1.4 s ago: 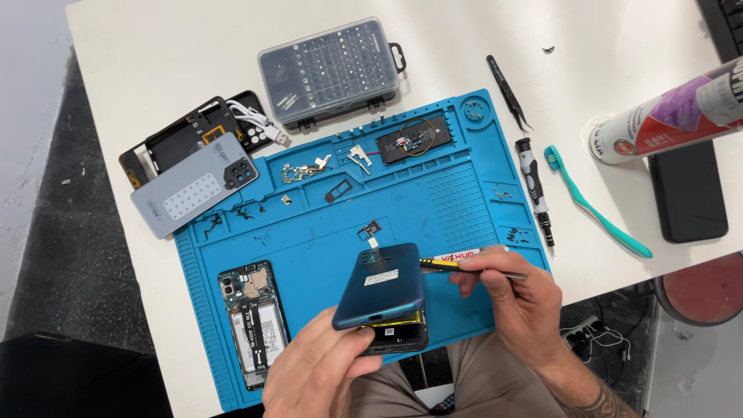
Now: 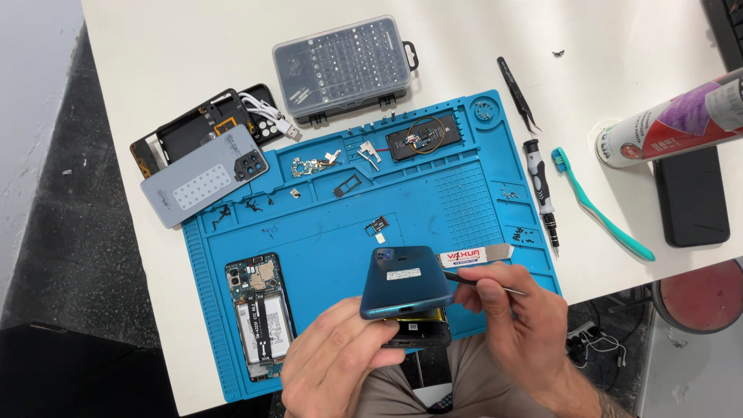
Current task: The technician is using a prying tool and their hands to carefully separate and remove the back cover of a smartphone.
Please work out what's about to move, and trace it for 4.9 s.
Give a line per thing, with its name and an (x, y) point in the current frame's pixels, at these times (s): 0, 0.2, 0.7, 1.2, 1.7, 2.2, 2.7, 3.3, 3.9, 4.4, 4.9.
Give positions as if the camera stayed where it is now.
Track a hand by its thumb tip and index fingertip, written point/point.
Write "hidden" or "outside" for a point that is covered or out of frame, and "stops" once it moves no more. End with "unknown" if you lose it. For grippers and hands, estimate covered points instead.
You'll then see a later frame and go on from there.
dark teal phone back cover: (404, 281) (403, 286) (407, 283) (404, 278) (402, 278) (403, 284) (413, 287) (413, 265) (415, 287) (443, 188) (494, 334)
opened smartphone with yellow-edged battery: (412, 316) (410, 325) (415, 323) (414, 314) (411, 314) (414, 323) (423, 324) (422, 315) (421, 326) (411, 332) (393, 313)
yellow and black prying tool: (478, 284) (472, 305) (468, 299) (482, 281) (487, 283) (479, 290) (484, 295) (488, 275) (486, 249) (485, 228) hidden
left hand: (407, 336)/(394, 321) (404, 343)/(392, 323) (398, 345)/(391, 323) (391, 337)/(384, 315) (391, 335)/(385, 316) (404, 336)/(392, 322) (411, 352)/(400, 328) (408, 364)/(404, 323) (401, 369)/(398, 331) (419, 394)/(408, 378) (391, 370)/(393, 361)
right hand: (490, 284)/(466, 273) (486, 316)/(465, 300) (482, 304)/(461, 298) (506, 292)/(472, 279) (517, 295)/(481, 281) (495, 303)/(471, 283) (472, 292)/(457, 276) (490, 270)/(470, 259) (541, 285)/(525, 307) (450, 215)/(459, 248) (508, 337)/(497, 302)

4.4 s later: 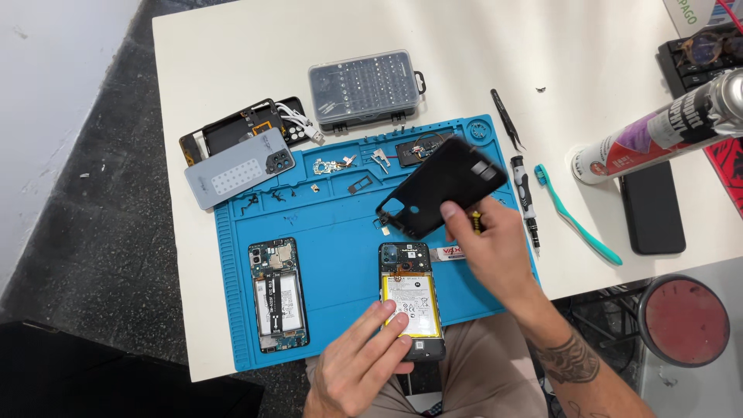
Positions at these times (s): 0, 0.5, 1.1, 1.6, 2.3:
dark teal phone back cover: (442, 186) (480, 302) (486, 286) (464, 368) (378, 371)
opened smartphone with yellow-edged battery: (410, 302) (395, 289) stops
left hand: (414, 359)/(406, 340) (390, 341)/(393, 330) (391, 342)/(390, 324) (391, 343)/(392, 323) (357, 376)/(357, 306)
right hand: (447, 208)/(454, 238) (491, 303)/(484, 276) (477, 279)/(466, 262) (474, 370)/(460, 374) (408, 386)/(368, 381)

